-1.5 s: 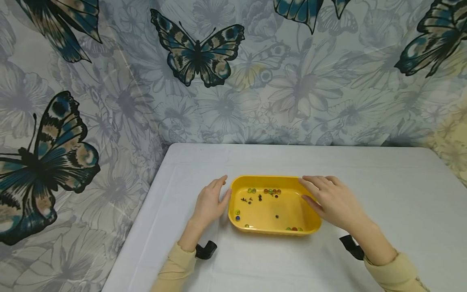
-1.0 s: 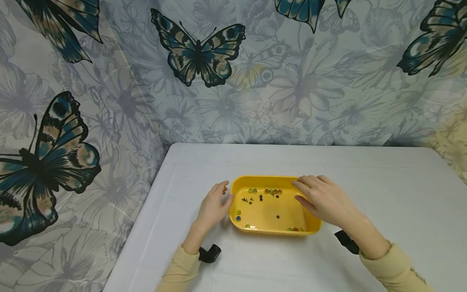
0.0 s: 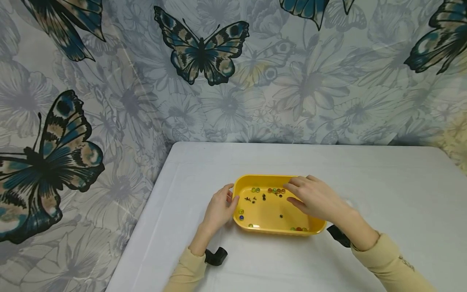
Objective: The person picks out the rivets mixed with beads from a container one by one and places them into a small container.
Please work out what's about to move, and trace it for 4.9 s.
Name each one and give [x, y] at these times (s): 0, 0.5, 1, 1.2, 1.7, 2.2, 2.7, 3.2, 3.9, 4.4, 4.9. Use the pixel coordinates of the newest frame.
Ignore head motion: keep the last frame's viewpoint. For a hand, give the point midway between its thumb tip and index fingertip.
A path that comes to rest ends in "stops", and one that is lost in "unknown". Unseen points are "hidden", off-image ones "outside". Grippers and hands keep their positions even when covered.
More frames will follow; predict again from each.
right hand: [293, 196] [289, 200] [288, 200] [288, 200] [287, 203] [285, 208] [286, 210] stops

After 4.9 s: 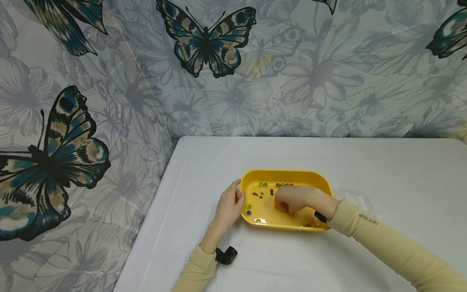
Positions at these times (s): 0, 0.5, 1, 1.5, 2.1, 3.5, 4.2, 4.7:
right hand: [296, 209] [297, 209] [297, 208] [294, 203] [300, 196] [330, 189] [348, 191] [357, 195]

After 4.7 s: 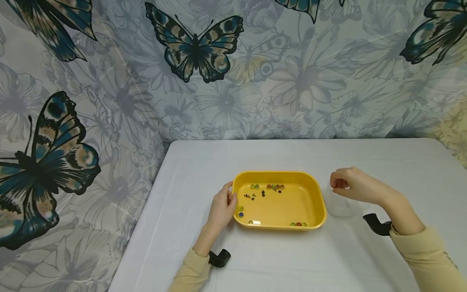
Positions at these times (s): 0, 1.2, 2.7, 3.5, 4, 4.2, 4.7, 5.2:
right hand: [342, 193] [350, 194] [336, 186] [317, 181] [309, 181] [307, 182] [299, 185] [294, 186]

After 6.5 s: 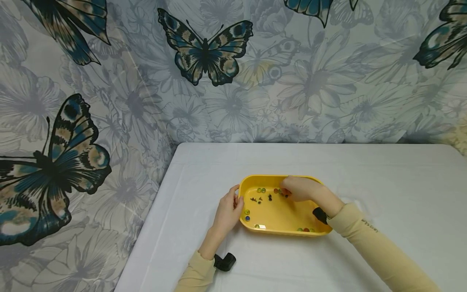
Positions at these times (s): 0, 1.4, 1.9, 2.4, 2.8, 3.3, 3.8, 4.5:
right hand: [296, 195] [293, 198] [294, 199] [295, 201] [296, 202] [297, 199] [300, 196] [314, 191]

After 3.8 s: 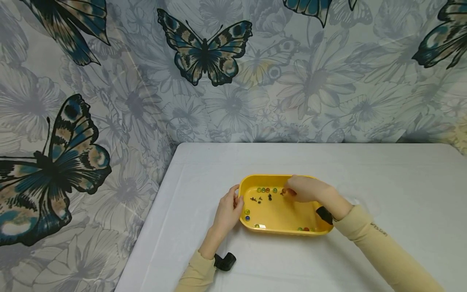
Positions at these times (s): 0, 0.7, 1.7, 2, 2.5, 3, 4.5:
right hand: [299, 195] [313, 190] [332, 189] [338, 191] [351, 194] [357, 196] [351, 191]

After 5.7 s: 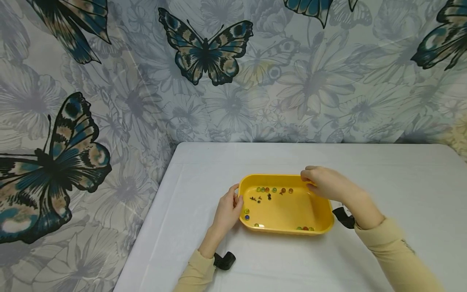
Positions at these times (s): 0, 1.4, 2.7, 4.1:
right hand: [313, 187] [291, 193] [288, 194] [287, 195]

